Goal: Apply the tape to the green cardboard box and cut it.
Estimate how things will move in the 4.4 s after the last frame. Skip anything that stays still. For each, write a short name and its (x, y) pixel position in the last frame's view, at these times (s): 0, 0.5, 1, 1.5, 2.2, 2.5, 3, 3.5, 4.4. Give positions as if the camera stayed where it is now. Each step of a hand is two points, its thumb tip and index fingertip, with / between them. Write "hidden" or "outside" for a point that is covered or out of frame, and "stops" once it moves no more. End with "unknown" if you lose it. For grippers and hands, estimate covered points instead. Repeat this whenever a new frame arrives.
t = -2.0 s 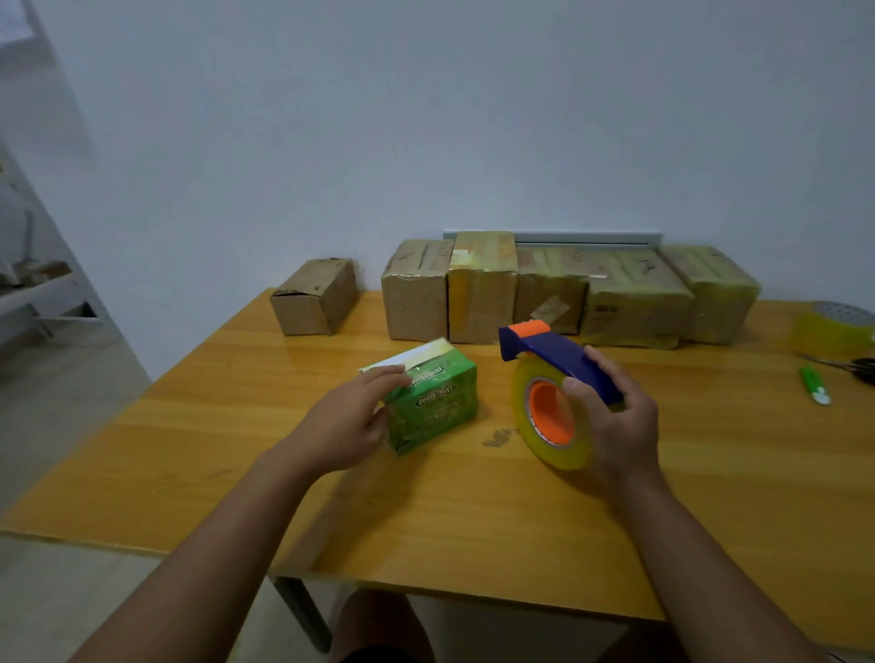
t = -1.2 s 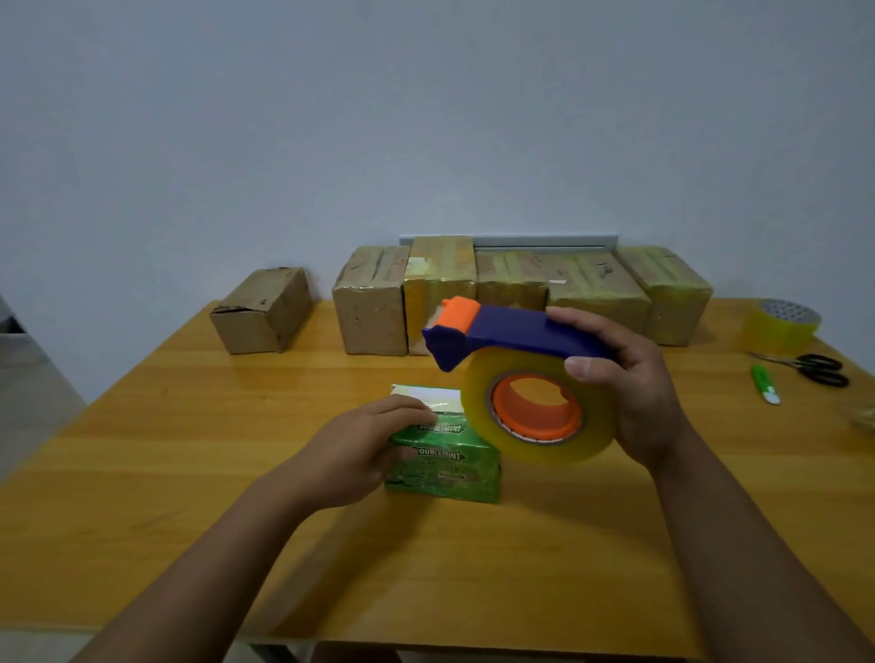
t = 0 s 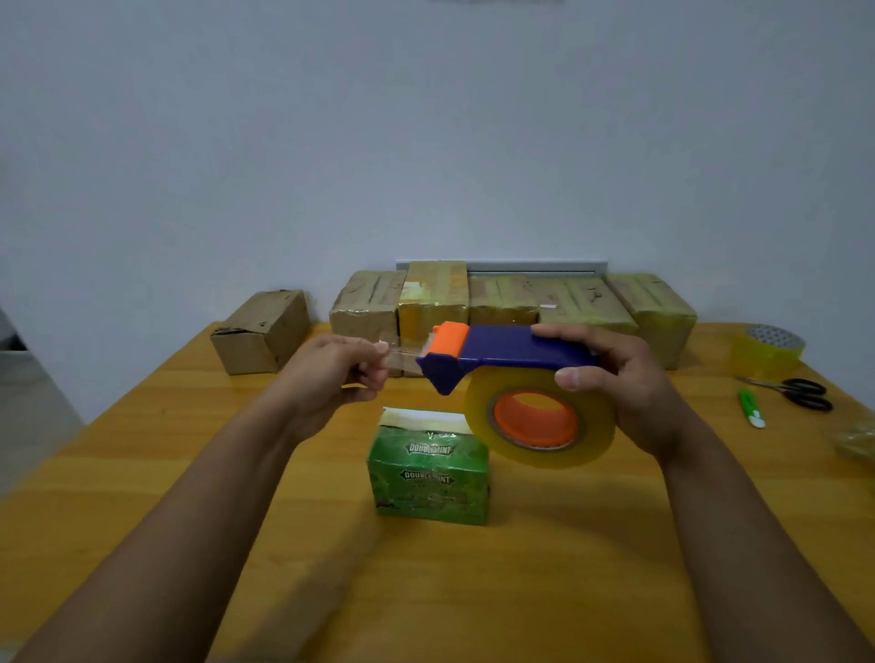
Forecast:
green cardboard box: (431, 466) (431, 466) (431, 466) (431, 466) (389, 458) (355, 448) (346, 443) (353, 438) (350, 437)
blue and orange tape dispenser with tape roll: (529, 394) (552, 431) (550, 441) (545, 447) (482, 455) (435, 444) (433, 446) (503, 471) (473, 472)
left hand: (388, 352)/(384, 369) (353, 398)/(355, 408) (359, 419)/(358, 438) (375, 431)/(373, 463) (355, 420)/(352, 388) (335, 415)/(333, 385) (386, 452)/(375, 407) (384, 448)/(384, 406) (397, 431)/(388, 415)
right hand: (561, 373)/(534, 328) (575, 410)/(541, 372) (567, 423)/(536, 386) (567, 436)/(534, 395) (497, 442)/(483, 401) (446, 434)/(440, 394) (439, 459)/(444, 402) (514, 477)/(497, 424) (454, 436)/(447, 410)

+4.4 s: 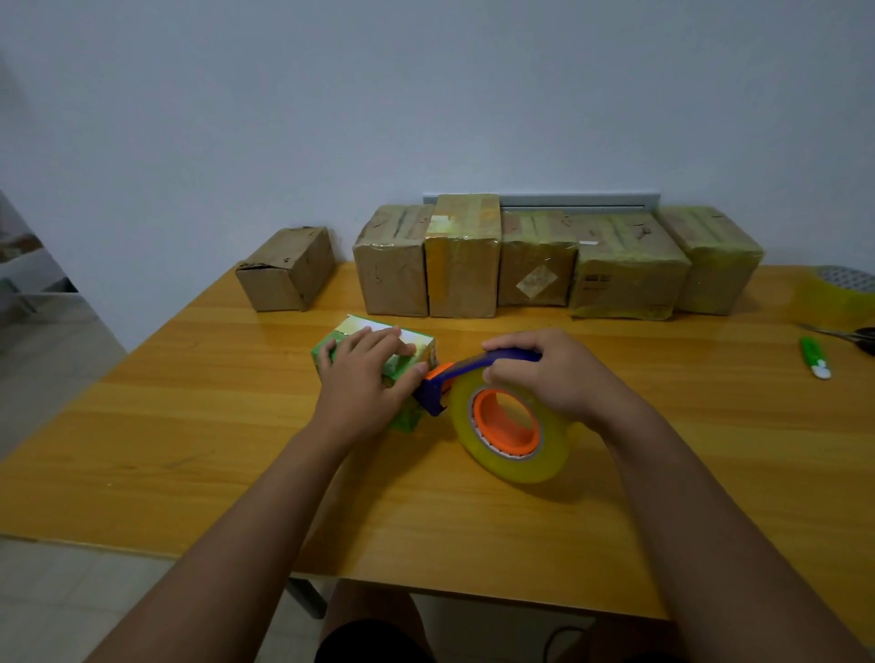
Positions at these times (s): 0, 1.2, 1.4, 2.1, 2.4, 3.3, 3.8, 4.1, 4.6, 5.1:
green cardboard box: (375, 370) (407, 356) (409, 353) (408, 354) (409, 353) (413, 350) (412, 356) stops
blue and orange tape dispenser with tape roll: (502, 409) (528, 366) (528, 365) (524, 367) (520, 367) (522, 376) (526, 390) (527, 389) (523, 372) (511, 374)
left hand: (422, 365)/(413, 350) (419, 361)/(419, 336) (419, 359)/(421, 336) (422, 367)/(419, 341) (423, 364)/(420, 327) (426, 364)/(411, 318) (406, 367)/(408, 330) (407, 339)/(395, 307) (431, 336)/(452, 359) (417, 334)/(437, 348)
right hand: (483, 372)/(475, 346) (536, 362)/(551, 321) (537, 364)/(552, 319) (534, 360)/(547, 319) (527, 346)/(544, 313) (548, 353)/(551, 315) (549, 380)/(556, 336) (544, 370)/(557, 335) (570, 349)/(564, 313) (556, 352)/(546, 314)

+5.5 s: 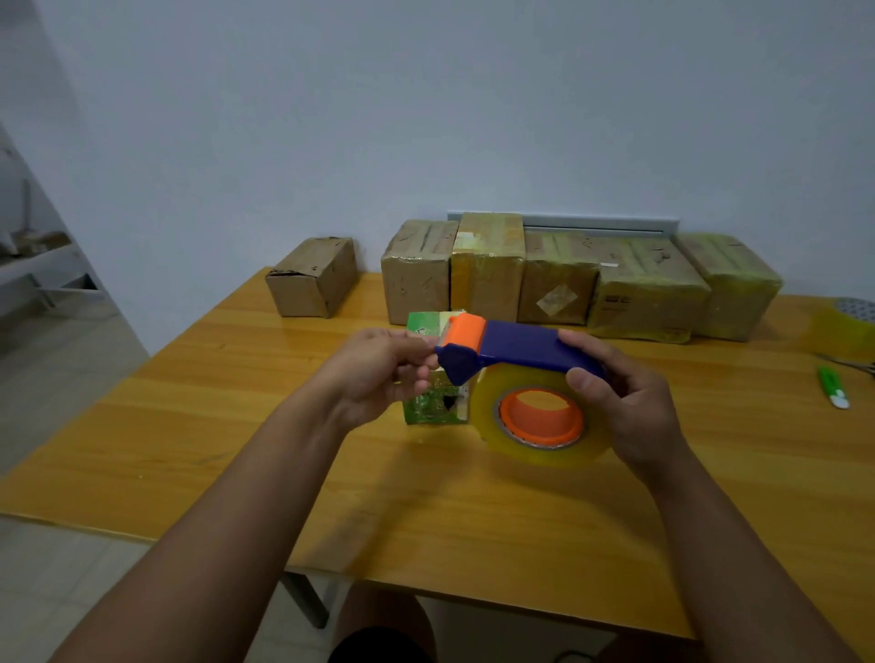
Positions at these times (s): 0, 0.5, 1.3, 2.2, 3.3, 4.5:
green cardboard box: (436, 368) (436, 368) (436, 368) (436, 368) (435, 362) (423, 356)
blue and orange tape dispenser with tape roll: (533, 390) (547, 389) (562, 406) (544, 368) (536, 386) (528, 408)
left hand: (434, 351)/(444, 353) (403, 329)/(408, 334) (431, 338)/(426, 349) (402, 346)/(397, 344) (437, 404)/(432, 359) (424, 385)/(422, 354)
right hand: (570, 377)/(558, 332) (584, 387)/(563, 336) (587, 398)/(573, 358) (563, 347)/(547, 316) (555, 364)/(542, 335) (531, 407)/(517, 362)

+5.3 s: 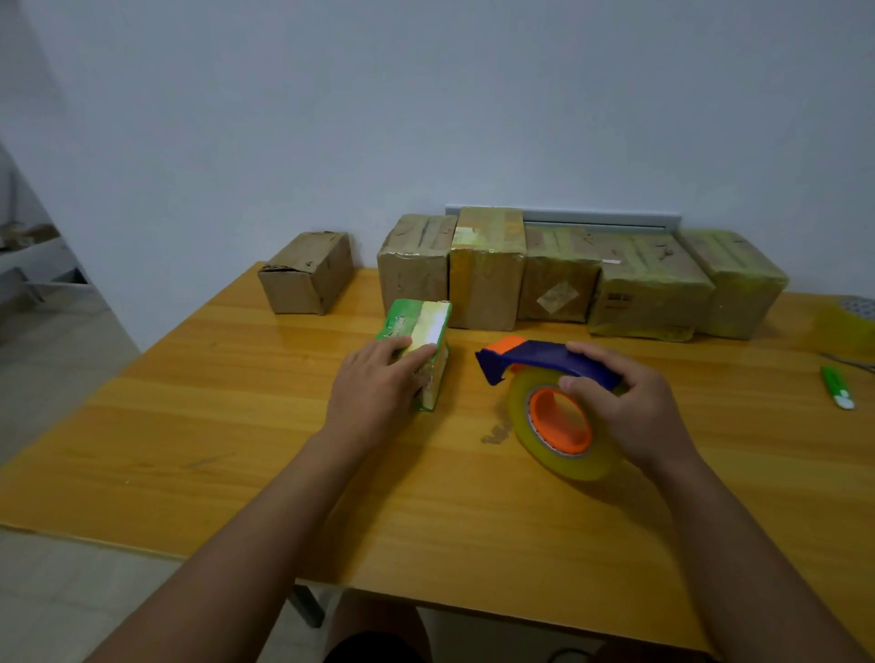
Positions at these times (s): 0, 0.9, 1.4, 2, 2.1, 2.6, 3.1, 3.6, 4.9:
green cardboard box: (413, 353) (403, 353) (406, 354) (409, 355) (410, 355) (409, 356) (409, 354) (411, 357) (385, 359)
blue and orange tape dispenser with tape roll: (555, 403) (516, 375) stops
left hand: (421, 385)/(428, 348) (409, 392)/(415, 357) (403, 405)/(409, 372) (418, 363)/(412, 362) (421, 362)/(413, 361) (448, 372)/(418, 353) (430, 376)/(415, 363) (423, 352)/(420, 346) (412, 368)/(399, 344)
right hand: (558, 381)/(565, 344) (518, 379)/(540, 334) stops

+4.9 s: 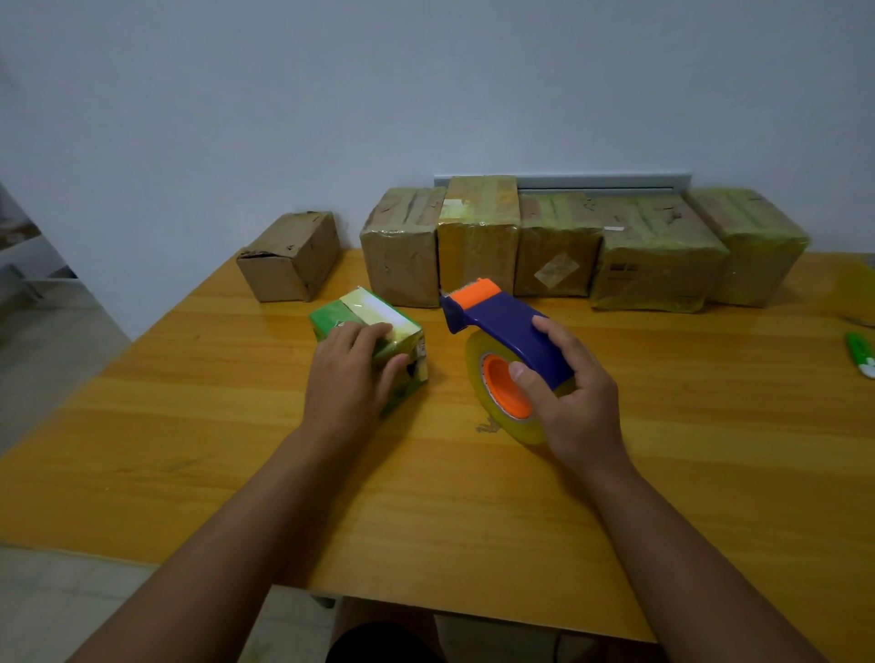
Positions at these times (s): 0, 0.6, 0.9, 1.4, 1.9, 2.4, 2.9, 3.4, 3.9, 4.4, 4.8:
green cardboard box: (370, 347) (369, 349) (368, 348) (340, 363) (340, 370) (353, 384) (385, 376) (393, 371) stops
blue and orange tape dispenser with tape roll: (511, 362) (510, 364) (511, 363) (512, 362) (511, 361) (512, 362) (515, 367) (524, 395) (506, 397) (501, 402) (509, 400)
left hand: (400, 356)/(385, 330) (386, 357)/(391, 336) (380, 364)/(386, 329) (396, 362)/(383, 344) (400, 347)/(381, 336) (373, 390)/(366, 343) (411, 395)/(390, 355) (369, 347)/(387, 328) (392, 351)/(422, 361) (385, 374)/(399, 385) (394, 378)/(401, 386)
right hand: (515, 367)/(538, 316) (516, 369)/(539, 316) (515, 369)/(537, 317) (520, 369)/(536, 317) (521, 368)/(537, 317) (520, 368)/(536, 317) (530, 364)/(540, 318) (570, 372)/(535, 324) (553, 375)/(519, 322) (549, 384)/(513, 327) (554, 379)/(527, 325)

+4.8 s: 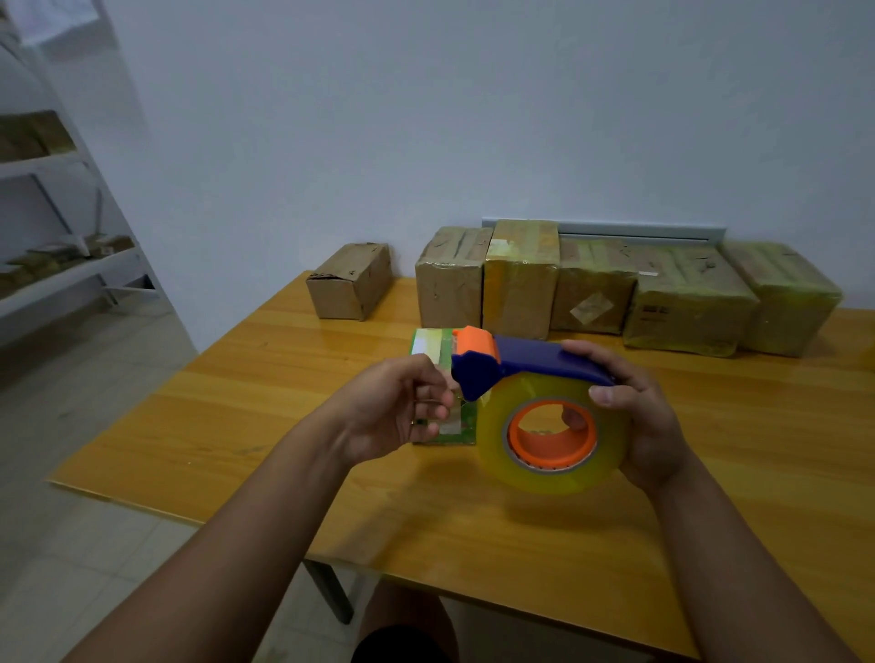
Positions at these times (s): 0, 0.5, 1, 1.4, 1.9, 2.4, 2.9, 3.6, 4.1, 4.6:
green cardboard box: (442, 385) (442, 385) (442, 385) (442, 385) (442, 385) (444, 381) (445, 378) (436, 365) stops
blue and orange tape dispenser with tape roll: (545, 410) (562, 394) (568, 398) (572, 403) (571, 405) (570, 404) (571, 403) (541, 413) (526, 424) (538, 430)
left hand: (448, 383)/(454, 391) (401, 339)/(409, 352) (400, 366)/(397, 378) (406, 374)/(404, 390) (412, 377)/(394, 389) (431, 395)/(407, 361) (443, 415)/(415, 373) (447, 401)/(431, 376) (445, 367)/(437, 368) (446, 379)/(429, 365)
right hand: (586, 395)/(564, 347) (599, 393)/(583, 340) (596, 395)/(570, 348) (599, 398)/(570, 355) (602, 399)/(571, 356) (596, 400)/(571, 357) (601, 399)/(572, 357) (552, 412)/(539, 366) (508, 400)/(495, 370) (532, 401)/(524, 368)

